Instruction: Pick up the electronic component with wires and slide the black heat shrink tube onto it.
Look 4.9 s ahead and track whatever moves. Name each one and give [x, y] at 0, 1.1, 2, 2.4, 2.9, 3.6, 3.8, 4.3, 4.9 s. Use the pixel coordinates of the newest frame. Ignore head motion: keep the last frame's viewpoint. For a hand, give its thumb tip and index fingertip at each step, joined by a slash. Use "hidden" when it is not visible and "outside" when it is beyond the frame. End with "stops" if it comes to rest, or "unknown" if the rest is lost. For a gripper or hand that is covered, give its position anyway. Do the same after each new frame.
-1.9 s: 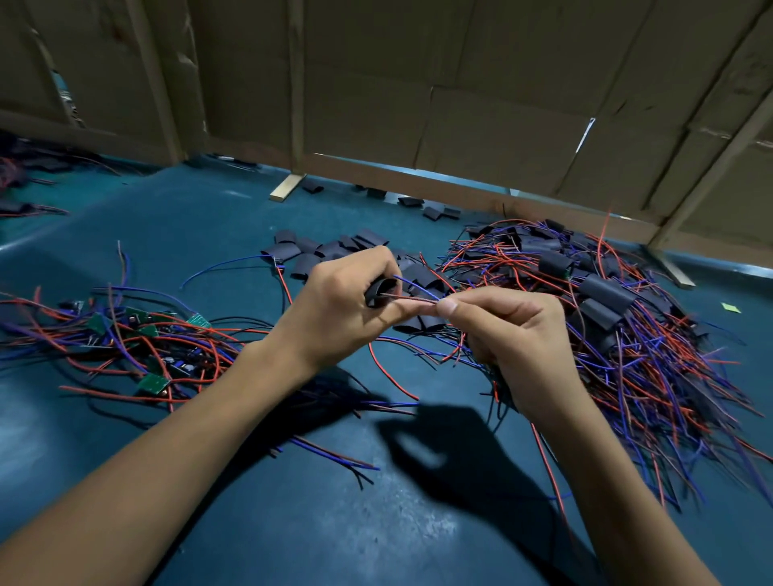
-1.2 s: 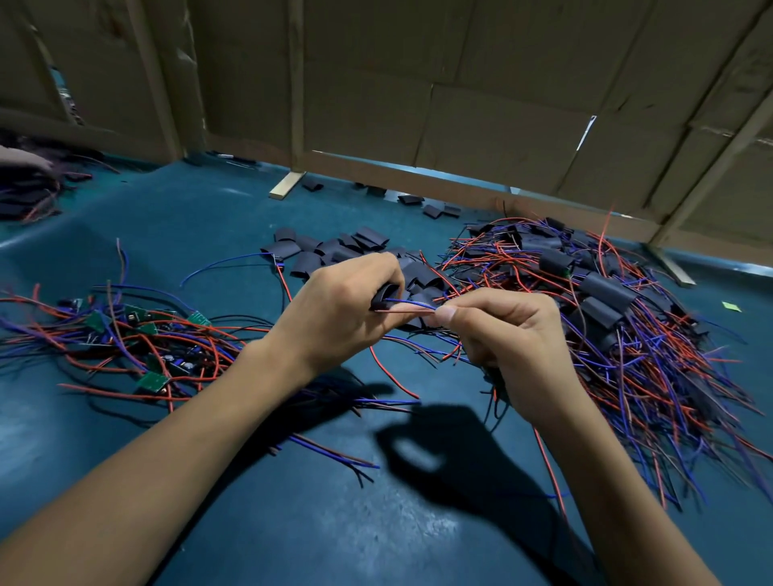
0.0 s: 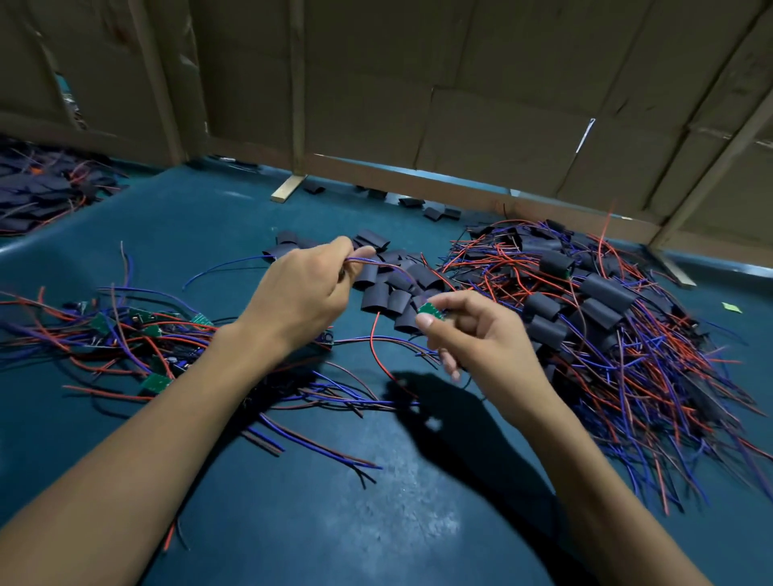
black heat shrink tube: hidden hidden hidden [385, 305] [397, 308] [406, 322] [411, 315] [410, 331] [583, 269]
small circuit board with wires: [430, 312] [420, 305] [422, 322] [426, 302] [414, 306] [413, 322] [411, 318] [411, 333] [585, 273]
left hand: [362, 256]/[337, 273] [355, 281]/[329, 269] [409, 319]/[378, 294] [409, 319]/[390, 289] [424, 348]/[388, 300] [424, 329]/[435, 290] [411, 332]/[434, 286] [398, 341]/[448, 264] [355, 330]/[347, 319]
right hand: [422, 321]/[429, 311] [432, 315]/[431, 307] [431, 325]/[433, 320] [425, 314]/[432, 305] [420, 322]/[423, 304] [408, 338]/[420, 330] [399, 338]/[402, 334] [405, 341]/[400, 328] [593, 286]/[598, 277]

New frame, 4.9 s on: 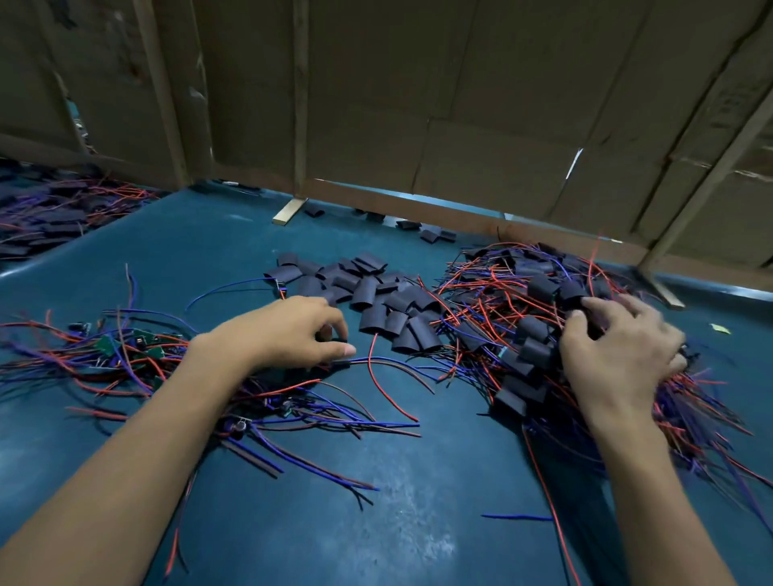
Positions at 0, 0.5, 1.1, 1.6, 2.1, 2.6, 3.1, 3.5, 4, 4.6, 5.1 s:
black heat shrink tube: hidden hidden hidden [379, 327] [369, 333] [372, 346] [399, 306] [382, 290] [386, 288] [417, 316] [390, 294]
small circuit board with wires: hidden hidden [487, 330] [482, 359] [475, 384] [487, 390] [495, 356] [490, 354] [485, 359] [469, 348] [454, 333]
left hand: [353, 352]/[345, 341] [375, 319]/[382, 293] [416, 323]/[425, 295] [384, 334]/[377, 318] [371, 342]/[365, 324] [385, 359]/[382, 322] [393, 288]/[400, 287] [377, 284]/[389, 302] [383, 275]/[389, 293] [411, 296]/[401, 283] [381, 278]/[352, 264]
right hand: [583, 310]/[587, 301] [456, 328]/[452, 318] [484, 303]/[464, 289] [439, 354]/[438, 335] [444, 407]/[431, 368] [447, 382]/[446, 385] [474, 313]/[451, 322] [467, 320]/[453, 323] [449, 341]/[442, 351] [437, 342]/[437, 334] [436, 337]/[438, 331]

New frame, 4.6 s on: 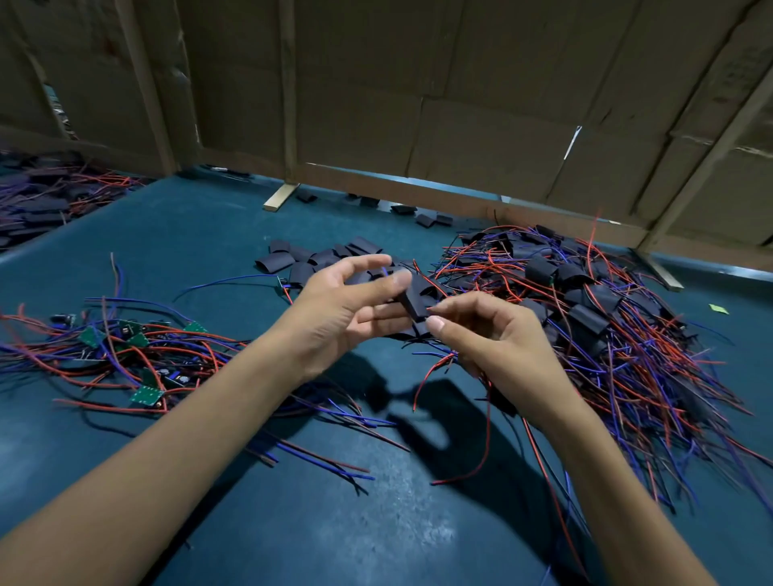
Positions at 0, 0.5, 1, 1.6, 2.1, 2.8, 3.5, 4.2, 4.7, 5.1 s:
black heat shrink tube: [412, 300] [383, 278] [413, 291] [421, 295] [585, 264] stops
small circuit board with wires: [465, 332] [450, 317] [430, 307] [429, 300] [585, 269] hidden hidden hidden hidden hidden
black heat shrink tube: hidden hidden hidden hidden hidden [320, 259] [360, 347] [377, 309] [389, 305] [413, 319]
small circuit board with wires: hidden hidden hidden hidden hidden [311, 393] [306, 401] [524, 305] [537, 315] [466, 320]
left hand: [405, 279]/[395, 267] [374, 262]/[344, 248] [399, 269]/[352, 252] [416, 279]/[432, 306] [387, 336]/[389, 315] [341, 271]/[332, 244] [361, 356]/[380, 321] [385, 321]/[393, 298] [381, 316]/[404, 285] [412, 330]/[421, 305]
right hand: [433, 326]/[433, 319] [432, 321]/[434, 315] [429, 316]/[434, 306] [435, 311]/[442, 293] [572, 289]/[593, 286] [415, 414]/[421, 414] [401, 410]/[413, 402] [491, 300]/[495, 302] [505, 303]/[515, 301] [432, 316]/[452, 306]

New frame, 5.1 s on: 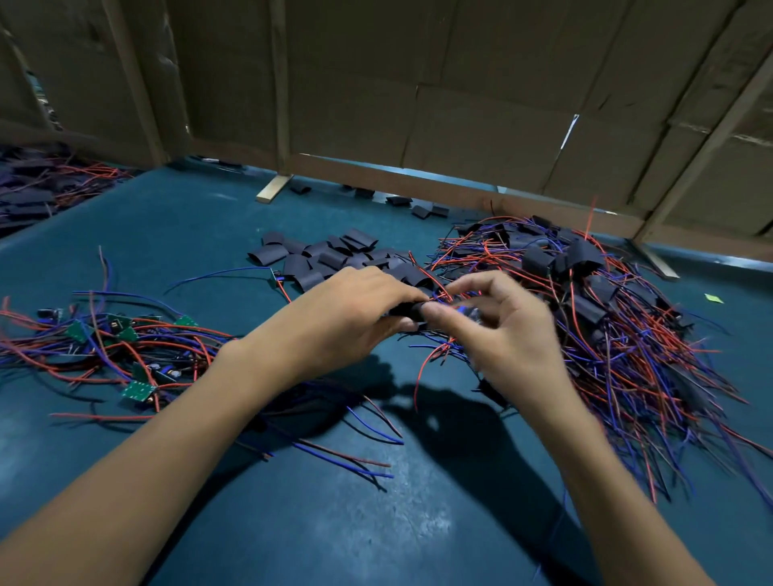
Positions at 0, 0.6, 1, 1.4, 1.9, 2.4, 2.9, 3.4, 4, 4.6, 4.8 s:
black heat shrink tube: [409, 311] [413, 298] [419, 299] [422, 301] [550, 269] [550, 270] [550, 270] [550, 270] [550, 270] hidden hidden
small circuit board with wires: [464, 311] [433, 297] [432, 296] [426, 302] [553, 272] hidden hidden hidden hidden hidden hidden
black heat shrink tube: hidden hidden hidden hidden [390, 330] [373, 341] [351, 331] [355, 317] [359, 286] [368, 289] [375, 295]
small circuit board with wires: hidden hidden hidden hidden hidden hidden [399, 365] [412, 345] [484, 315] [519, 304] [497, 310]
left hand: [409, 321]/[418, 296] [405, 309]/[418, 278] [406, 308]/[425, 272] [412, 314]/[434, 268] [394, 343]/[398, 326] [384, 352]/[388, 327] [354, 336]/[351, 318] [365, 325]/[381, 285] [360, 302]/[368, 266] [369, 307]/[380, 273] [379, 312]/[390, 276]
right hand: [429, 307]/[449, 296] [437, 313]/[431, 279] [441, 311]/[440, 291] [437, 311]/[438, 291] [538, 287]/[576, 271] [360, 423]/[374, 415] [453, 389]/[477, 378] [399, 355]/[399, 331] [460, 294]/[451, 301] [483, 277]/[482, 273] [461, 290]/[458, 285]

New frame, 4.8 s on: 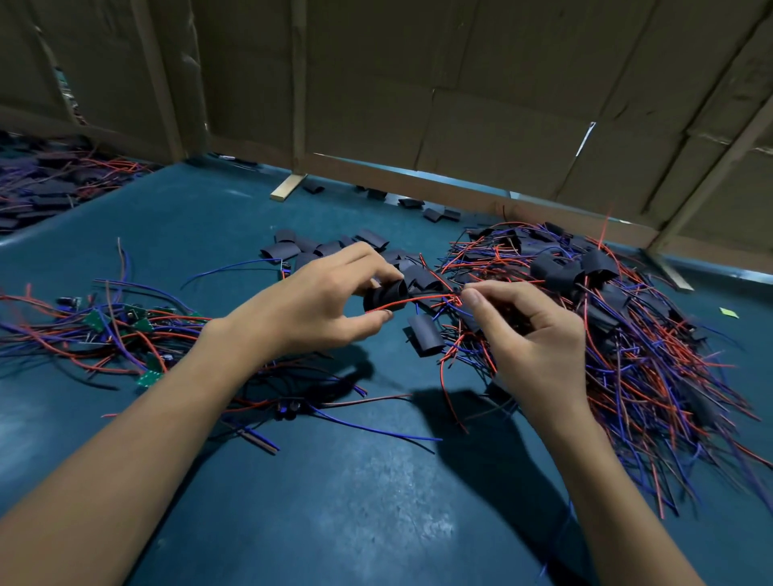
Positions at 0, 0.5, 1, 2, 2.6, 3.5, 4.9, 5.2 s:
black heat shrink tube: [385, 296] [384, 295] [388, 300] [400, 299] [425, 306] hidden hidden hidden
small circuit board with wires: [507, 315] [537, 309] [519, 312] [436, 311] [443, 307] hidden hidden hidden
black heat shrink tube: [425, 335] [425, 335] [425, 335] [425, 335] [425, 335] [420, 345] [481, 329] [486, 326]
small circuit board with wires: hidden hidden hidden hidden hidden hidden [310, 363] [341, 341]
left hand: [389, 312]/[401, 277] [382, 310]/[399, 277] [387, 315]/[403, 281] [396, 312]/[412, 276] [419, 313]/[434, 273] [328, 381]/[334, 359] [337, 379]/[332, 357] [365, 343]/[359, 342]
right hand: [472, 294]/[469, 288] [503, 283]/[500, 281] [482, 296]/[481, 290] [449, 316]/[447, 312] [453, 307]/[459, 305] [413, 347]/[411, 332] [461, 307]/[479, 305] [469, 300]/[484, 300]

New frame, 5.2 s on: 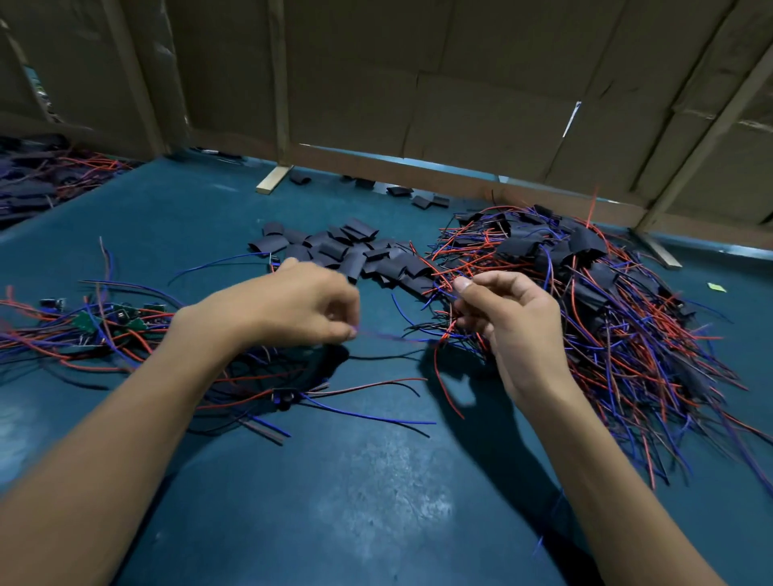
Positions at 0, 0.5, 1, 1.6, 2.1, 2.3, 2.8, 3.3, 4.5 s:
black heat shrink tube: [476, 308] [462, 287] [395, 342] [428, 338] [453, 304] [449, 311] [440, 324] [438, 330] [457, 327]
small circuit board with wires: [332, 330] [329, 216] [288, 203] [307, 189] [354, 223] [310, 247] [321, 261] [293, 261] [318, 301]
left hand: [357, 331]/[351, 331] [322, 190]/[345, 205] [270, 187]/[303, 191] [287, 164]/[326, 175] [422, 268]/[449, 272] [412, 261]/[433, 266] [437, 286]/[445, 276] [410, 260]/[434, 259] [439, 313]/[454, 299]
right hand: [459, 283]/[473, 283] [441, 296]/[457, 266] [393, 342]/[377, 342] [417, 331]/[386, 331] [412, 299]/[413, 315] [406, 308]/[407, 336] [392, 327]/[434, 360] [402, 322]/[428, 361] [413, 313]/[444, 371]

